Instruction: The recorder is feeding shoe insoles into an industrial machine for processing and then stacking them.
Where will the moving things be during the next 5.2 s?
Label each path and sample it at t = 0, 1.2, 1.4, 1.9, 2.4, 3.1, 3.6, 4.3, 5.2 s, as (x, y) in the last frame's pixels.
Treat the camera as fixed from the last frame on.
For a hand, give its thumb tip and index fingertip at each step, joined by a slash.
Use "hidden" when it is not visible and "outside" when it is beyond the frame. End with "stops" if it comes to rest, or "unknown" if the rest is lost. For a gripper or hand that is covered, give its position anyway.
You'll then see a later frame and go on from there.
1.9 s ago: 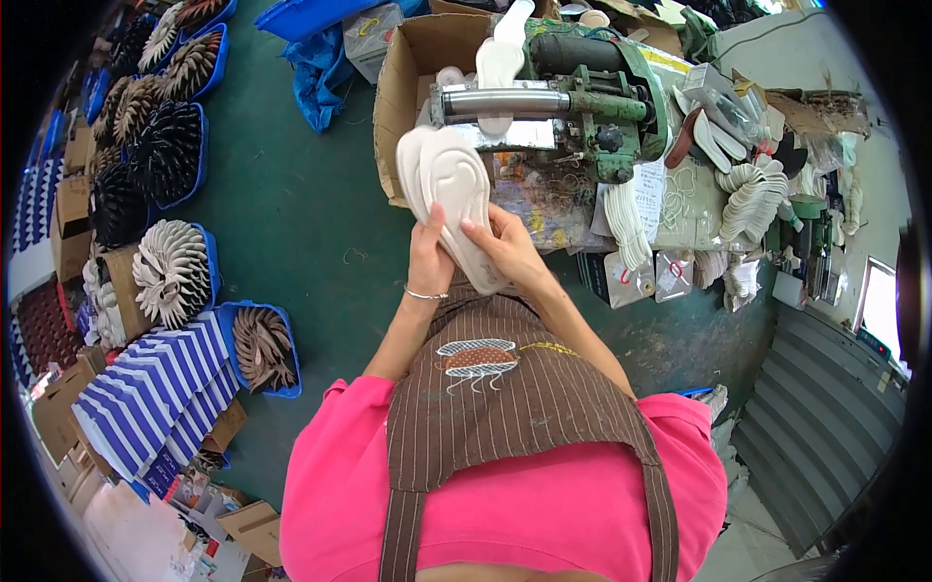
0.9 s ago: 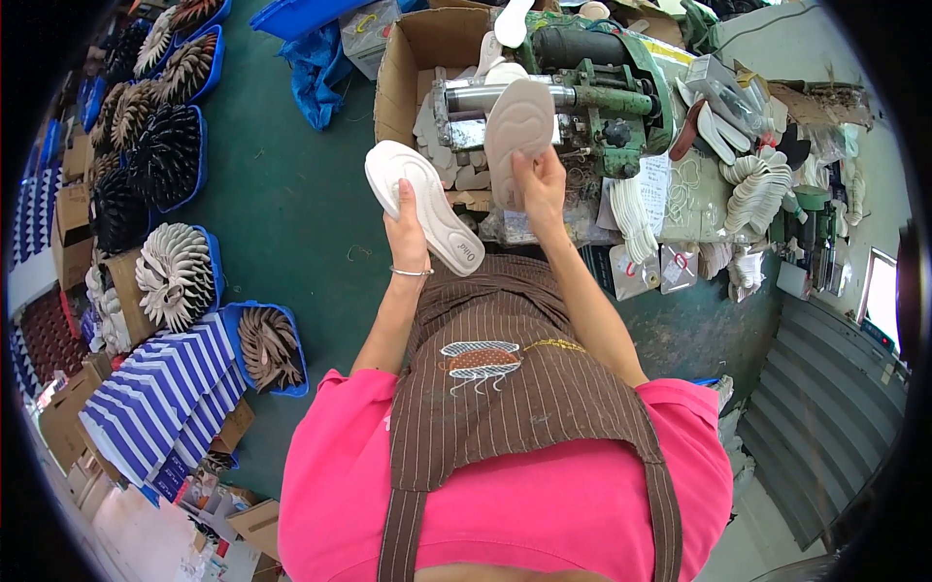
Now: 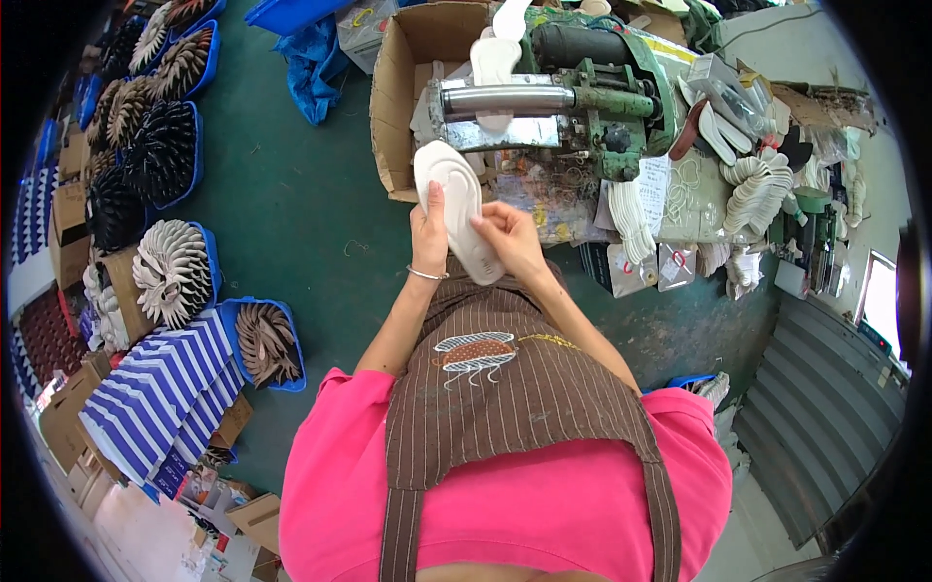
stack of white insoles: (631, 221) (665, 233) (656, 222) (457, 211) (489, 206) (461, 186) (411, 198) (400, 204) (410, 209)
small bunch of white insoles: hidden hidden hidden hidden hidden (521, 169) (523, 180) (535, 152) (510, 160)
left hand: (432, 182)/(457, 183) (681, 258)/(650, 209) (680, 247)/(648, 200) (524, 225)/(456, 187) (503, 257)/(459, 200) (471, 230)/(441, 185) (447, 219)/(428, 177) (410, 214)/(400, 176) (422, 221)/(413, 191)
right hand: (477, 213)/(474, 210) (684, 274)/(670, 239) (677, 278)/(670, 259) (698, 231)/(703, 227) (547, 277)/(580, 186) (495, 232)/(516, 195) (514, 213)/(530, 193) (515, 170)/(534, 158) (504, 180)/(502, 169)

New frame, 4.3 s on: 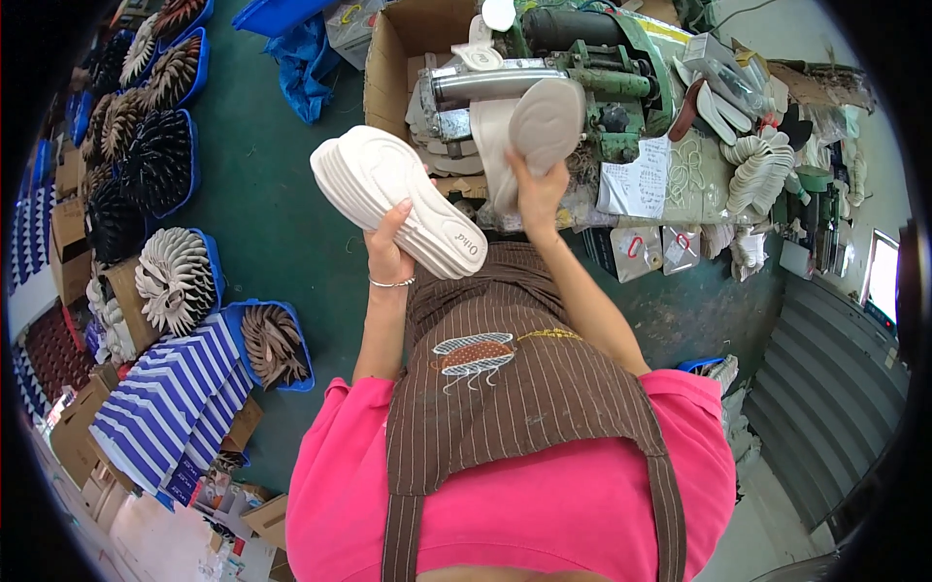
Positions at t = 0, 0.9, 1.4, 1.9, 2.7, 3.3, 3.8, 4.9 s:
stack of white insoles: (396, 198) (407, 202) (419, 196) (425, 195) (429, 192) (420, 193) (419, 196) hidden
small bunch of white insoles: (530, 138) (505, 148) hidden hidden hidden hidden hidden hidden
left hand: (406, 207)/(395, 169) (419, 213)/(409, 184) (457, 203)/(438, 179) (462, 197)/(446, 182) (456, 190)/(435, 178) (439, 189)/(438, 188) (429, 185)/(440, 181) (521, 199)/(512, 187)
right hand: (511, 157)/(529, 145) (500, 168)/(498, 157) (509, 173)/(510, 169) (508, 150)/(504, 153) (496, 168)/(493, 163) (487, 201)/(487, 201) (502, 185)/(502, 180) (712, 211)/(732, 219)

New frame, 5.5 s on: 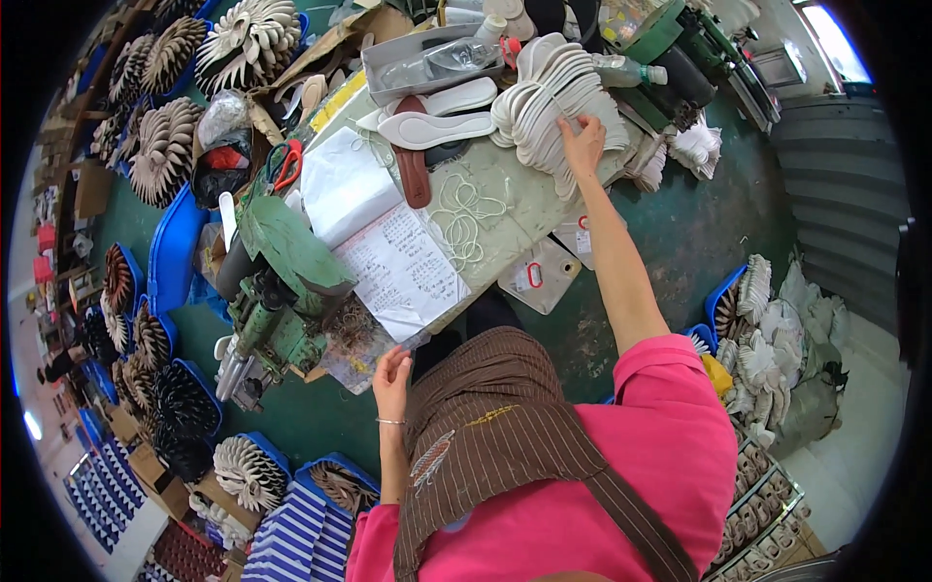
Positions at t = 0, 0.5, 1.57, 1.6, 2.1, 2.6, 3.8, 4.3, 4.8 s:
large stack of white insoles: (597, 109) (597, 109) (445, 206) (445, 206) (445, 208) (525, 166) (263, 433) (255, 444) (258, 441)
tied bundle of white insoles: (550, 109) (562, 143) (415, 291) (415, 290) (419, 286) (422, 277) (378, 331) stops
small bunch of white insoles: hidden hidden hidden hidden hidden hidden (259, 444) (288, 412) (292, 400)
left hand: (405, 360)/(400, 345) (396, 344)/(390, 328) (445, 280)/(417, 256) (446, 282)/(423, 258) (452, 282)/(451, 273) (444, 285)/(417, 263) (271, 480)/(236, 461) (254, 469)/(236, 454) (249, 468)/(247, 442)
right hand: (560, 122)/(579, 121) (595, 129)/(594, 140) (434, 248)/(453, 170) (433, 248)/(456, 171) (437, 247)/(462, 176) (550, 143)/(518, 134) (281, 470)/(277, 449) (303, 433)/(299, 413) (292, 403)/(293, 393)

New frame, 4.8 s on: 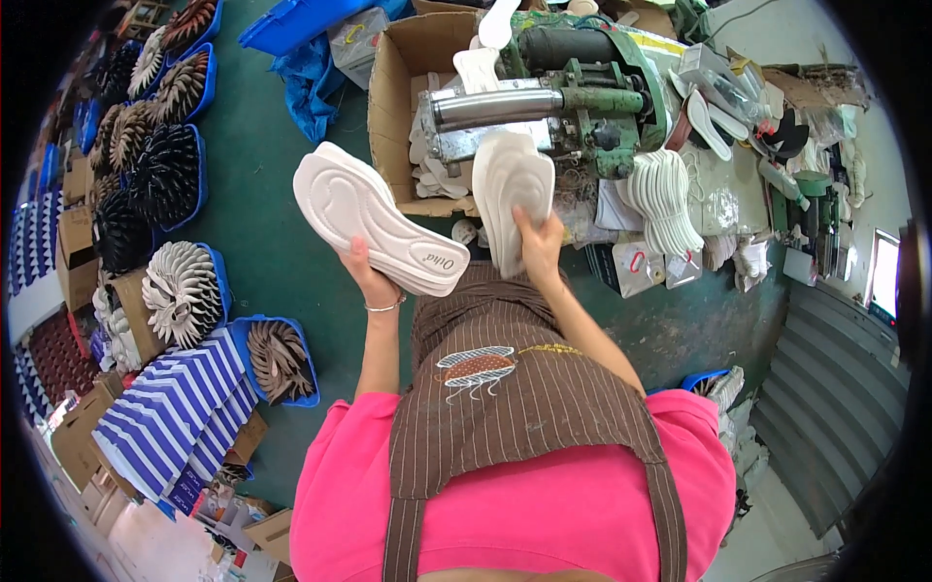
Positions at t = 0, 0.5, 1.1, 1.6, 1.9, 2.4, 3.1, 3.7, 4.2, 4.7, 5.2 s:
large stack of white insoles: (374, 218) (389, 223) (416, 206) (436, 188) (378, 201) (376, 218) (407, 216) (416, 202) (370, 221) (382, 234) (392, 237)
small bunch of white insoles: (513, 194) (510, 156) hidden hidden hidden hidden hidden hidden hidden hidden hidden
small bunch of white insoles: hidden hidden hidden (508, 171) (529, 194) (515, 188) (509, 189) hidden hidden hidden hidden
small bunch of white insoles: hidden hidden hidden hidden hidden hidden hidden (457, 190) (514, 214) (518, 184) (502, 201)
left hand: (347, 244)/(352, 210) (361, 247)/(370, 214) (427, 228)/(355, 209) (452, 224)/(359, 195) (396, 218)/(331, 206) (371, 231)/(339, 211) (402, 232)/(371, 197) (423, 222)/(366, 203) (374, 226)/(363, 200) (349, 239)/(377, 207) (342, 243)/(386, 205)
right hand: (517, 197)/(520, 188) (507, 167)/(506, 163) (448, 238)/(457, 209) (487, 219)/(492, 202) (520, 224)/(523, 217) (512, 206)/(515, 191) (505, 198)/(497, 193) (453, 230)/(467, 198) (512, 233)/(516, 218) (516, 199)/(520, 182) (512, 201)/(520, 173)

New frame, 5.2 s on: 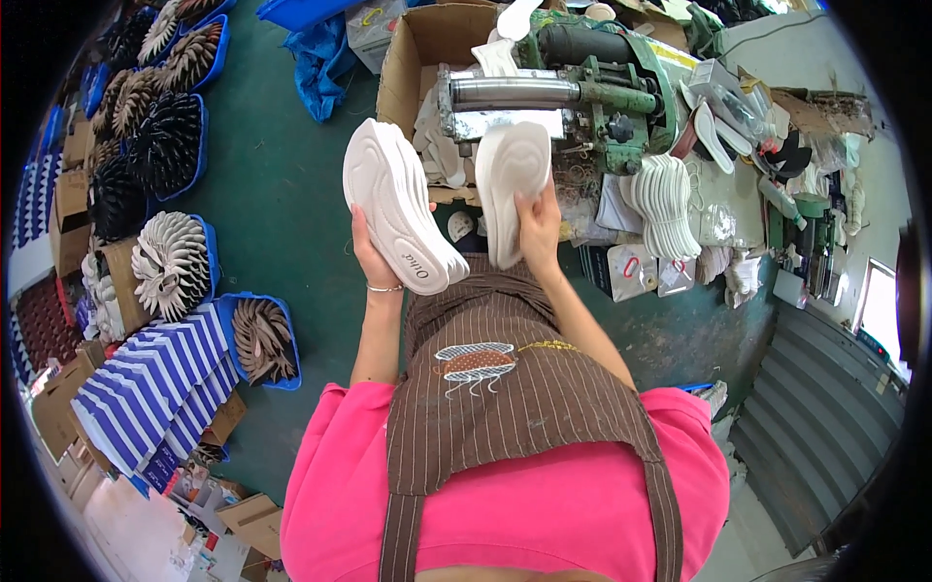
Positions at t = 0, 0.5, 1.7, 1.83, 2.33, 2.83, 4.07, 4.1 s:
large stack of white insoles: (399, 207) (442, 198) (398, 194) (402, 193) (409, 191) (416, 184) (415, 166) (418, 169)
small bunch of white insoles: (511, 185) (513, 138) hidden hidden hidden hidden hidden hidden
small bunch of white insoles: hidden hidden (547, 151) (532, 166) (524, 136) (513, 178) hidden hidden
left hand: (348, 207)/(396, 175) (408, 213)/(443, 166) (377, 193)/(404, 161) (387, 196)/(411, 165) (407, 197)/(425, 172) (428, 195)/(429, 168) (449, 179)/(419, 157) (452, 180)/(422, 158)
right hand: (521, 186)/(531, 160) (507, 148)/(498, 148) (528, 180)/(545, 152) (529, 192)/(547, 160) (514, 161)/(523, 138) (512, 187)/(508, 175) (501, 181)/(501, 166) (504, 172)/(502, 160)

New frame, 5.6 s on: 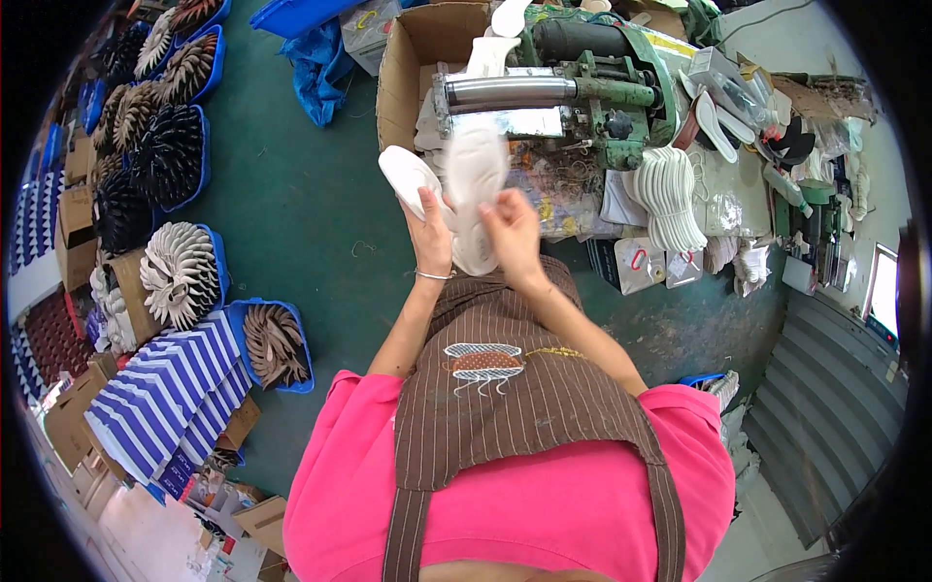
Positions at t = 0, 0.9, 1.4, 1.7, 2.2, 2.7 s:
tied bundle of white insoles: (668, 196) (668, 196) (686, 181) (737, 228) (759, 212) (739, 200)
left hand: (414, 189)/(429, 173) (455, 202)/(447, 184) (586, 225)/(564, 199) (686, 254)/(658, 208) (601, 215)/(611, 196) (621, 215)/(628, 209)
right hand: (482, 203)/(483, 201) (569, 228)/(607, 200) (663, 205)/(705, 181) (732, 254)/(743, 231) (737, 217)/(772, 221) (677, 208)/(670, 183)

